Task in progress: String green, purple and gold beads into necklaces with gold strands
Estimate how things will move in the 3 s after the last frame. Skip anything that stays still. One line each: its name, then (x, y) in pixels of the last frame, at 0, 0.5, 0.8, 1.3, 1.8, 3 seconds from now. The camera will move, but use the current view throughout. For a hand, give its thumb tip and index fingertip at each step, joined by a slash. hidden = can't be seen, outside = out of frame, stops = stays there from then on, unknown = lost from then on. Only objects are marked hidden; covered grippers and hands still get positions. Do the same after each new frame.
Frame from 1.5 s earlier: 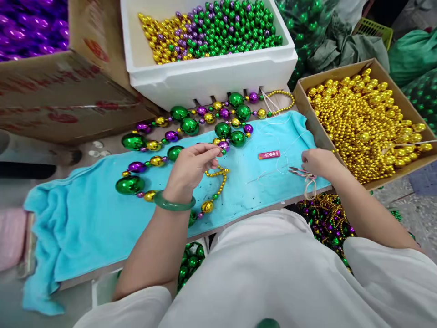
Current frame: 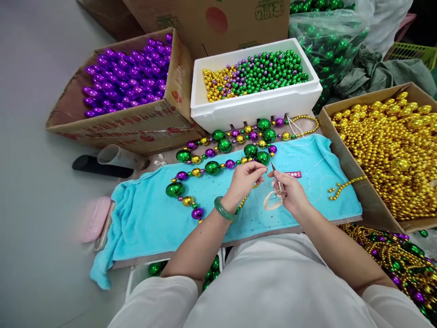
green, purple and gold bead necklace: (229, 165) (229, 165) (229, 165) (229, 165) (229, 164) (207, 180)
small thread snips with cord loop: (278, 179) (278, 177) (279, 178) (280, 180) (281, 178) (321, 194)
left hand: (267, 170)/(267, 171) (268, 171)/(268, 173) (268, 171)/(268, 172) (269, 172)/(269, 173) (268, 172)/(268, 174) (238, 151)/(238, 141)
right hand: (274, 171)/(270, 176) (276, 170)/(270, 177) (276, 171)/(273, 178) (277, 173)/(273, 179) (277, 172)/(274, 179) (236, 172)/(238, 172)

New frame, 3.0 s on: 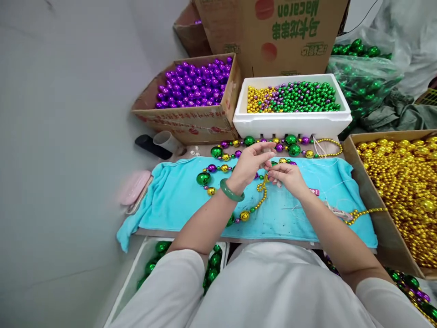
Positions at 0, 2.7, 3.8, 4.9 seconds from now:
left hand: (277, 155)/(277, 147) (203, 140)/(204, 142) (248, 191)/(247, 196) (245, 197)/(251, 195)

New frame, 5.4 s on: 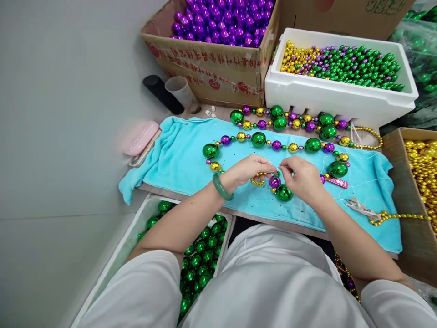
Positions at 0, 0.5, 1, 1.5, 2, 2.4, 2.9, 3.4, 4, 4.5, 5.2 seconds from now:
left hand: (277, 171)/(274, 176) (277, 171)/(275, 175) (266, 177)/(272, 178) (260, 180)/(266, 179) (267, 175)/(264, 178) (266, 176)/(263, 181) (269, 176)/(266, 182) (270, 175)/(267, 179) (274, 176)/(270, 182) (278, 184)/(275, 186) (283, 190)/(284, 194)
right hand: (283, 168)/(281, 170) (286, 170)/(282, 171) (274, 178)/(268, 175) (281, 172)/(284, 174) (286, 189)/(288, 190) (287, 182)/(290, 183) (280, 172)/(287, 172) (279, 170)/(287, 171) (281, 170)/(289, 169) (283, 170)/(289, 171) (290, 169)/(295, 169)

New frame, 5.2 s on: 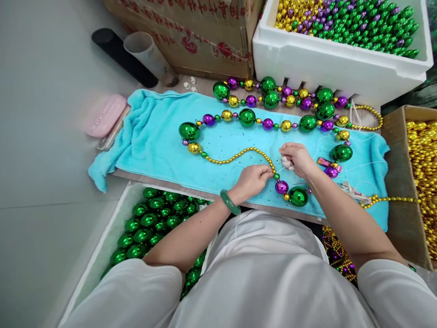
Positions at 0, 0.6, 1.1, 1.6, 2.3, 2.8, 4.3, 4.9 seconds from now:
left hand: (271, 175)/(272, 179) (279, 176)/(277, 179) (273, 183)/(272, 187) (270, 176)/(269, 181) (261, 174)/(263, 177) (252, 178)/(252, 181) (268, 162)/(265, 149) (266, 165)/(266, 149)
right hand: (279, 152)/(284, 152) (254, 199)/(255, 201) (253, 209)/(254, 208) (270, 182)/(263, 178) (276, 169)/(279, 170) (284, 159)/(288, 161) (273, 163)/(268, 164) (273, 161)/(269, 163)

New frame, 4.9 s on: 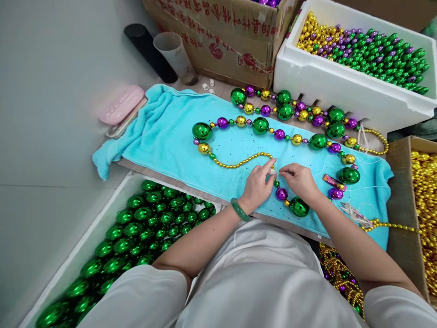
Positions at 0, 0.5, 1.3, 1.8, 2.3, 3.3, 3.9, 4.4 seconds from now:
left hand: (274, 176)/(277, 160) (275, 178)/(281, 164) (276, 178)/(279, 175) (274, 177)/(275, 176) (256, 182)/(257, 186) (270, 166)/(267, 169) (280, 174)/(280, 171) (284, 170)/(283, 171)
right hand: (281, 173)/(277, 174) (285, 175)/(281, 178) (280, 178)/(280, 179) (280, 178)/(280, 177) (299, 177)/(297, 179) (285, 169)/(289, 169) (293, 172)/(294, 175) (282, 174)/(275, 166)

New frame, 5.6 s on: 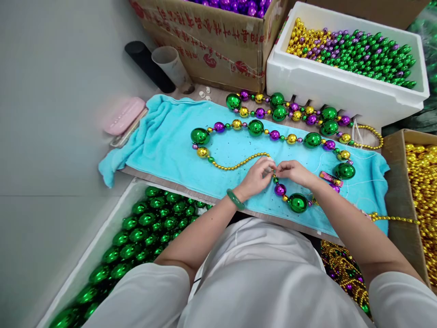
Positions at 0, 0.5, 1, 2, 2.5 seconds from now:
green, purple and gold bead necklace: (274, 135) (275, 135) (274, 135) (280, 132) (295, 120)
left hand: (271, 174)/(277, 170) (275, 171)/(279, 173) (263, 172)/(263, 176) (276, 169)/(278, 148) (236, 36)/(241, 67)
right hand: (276, 175)/(277, 176) (279, 173)/(279, 173) (298, 171)/(299, 172) (300, 148)/(305, 157) unknown

